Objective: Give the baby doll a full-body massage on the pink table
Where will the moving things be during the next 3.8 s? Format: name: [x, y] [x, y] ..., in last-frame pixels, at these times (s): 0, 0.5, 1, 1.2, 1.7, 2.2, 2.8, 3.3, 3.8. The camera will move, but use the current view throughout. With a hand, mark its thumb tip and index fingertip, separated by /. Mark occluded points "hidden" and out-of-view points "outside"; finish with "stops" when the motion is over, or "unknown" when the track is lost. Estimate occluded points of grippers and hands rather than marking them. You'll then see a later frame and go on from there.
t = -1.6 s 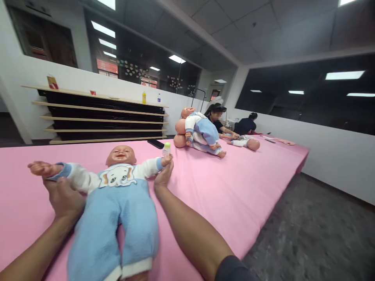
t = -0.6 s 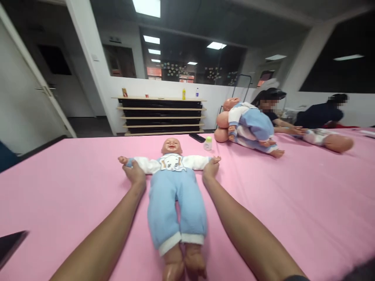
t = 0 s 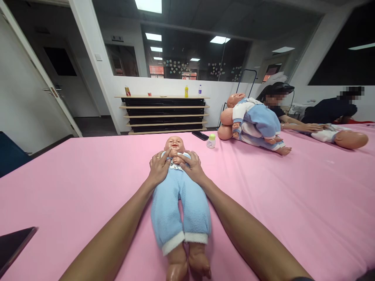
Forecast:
left hand: [170, 160]/[171, 149] [138, 159]/[132, 156] [166, 159]/[170, 152] [158, 157]/[152, 148] [159, 158]/[161, 149] [150, 158]/[143, 149] [162, 158]/[168, 152] [144, 159]/[136, 152] [165, 159]/[170, 152]
right hand: [182, 164]/[179, 155] [219, 154]/[219, 153] [181, 164]/[180, 156] [197, 156]/[199, 150] [189, 159]/[189, 151] [207, 154]/[207, 151] [185, 160]/[183, 155] [213, 154]/[213, 152] [183, 162]/[182, 155]

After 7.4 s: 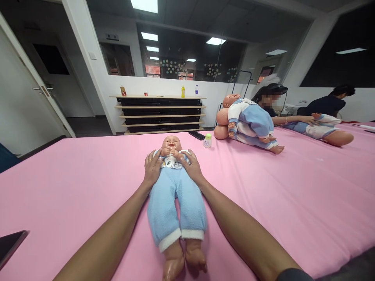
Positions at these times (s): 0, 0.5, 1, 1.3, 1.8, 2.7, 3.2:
left hand: [160, 158]/[160, 150] [142, 157]/[136, 149] [157, 158]/[153, 149] [133, 161]/[129, 159] [163, 159]/[162, 150] [162, 158]/[160, 150] [145, 156]/[141, 150]

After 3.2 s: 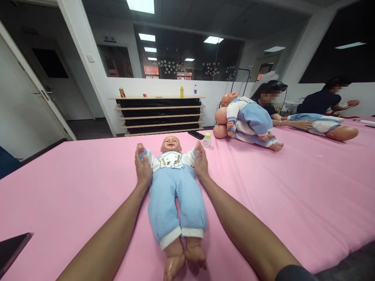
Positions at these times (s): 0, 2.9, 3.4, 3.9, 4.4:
left hand: [145, 157]/[141, 151] [156, 156]/[158, 149] [146, 159]/[137, 154] [136, 165]/[122, 159] [127, 163]/[124, 161]
right hand: [200, 152]/[200, 146] [184, 156]/[182, 154] [197, 154]/[200, 151] [211, 156]/[219, 153] [208, 180]/[213, 170]

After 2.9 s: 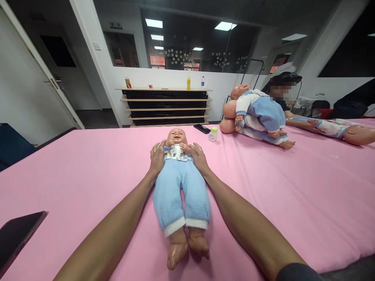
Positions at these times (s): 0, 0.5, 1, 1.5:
left hand: [161, 148]/[164, 141] [151, 150]/[143, 145] [141, 156]/[128, 149] [133, 153]/[130, 151]
right hand: [190, 150]/[187, 147] [203, 148]/[206, 145] [217, 151]/[225, 148] [214, 174]/[219, 165]

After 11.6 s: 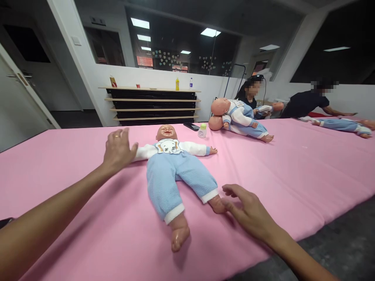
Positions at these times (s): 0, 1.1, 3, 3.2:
left hand: [139, 143]/[132, 132] [124, 237]/[126, 210] [173, 158]/[170, 161] [165, 165]/[157, 172]
right hand: [226, 197]/[224, 190] [212, 147]/[212, 146] [174, 143]/[173, 141] [186, 139]/[189, 138]

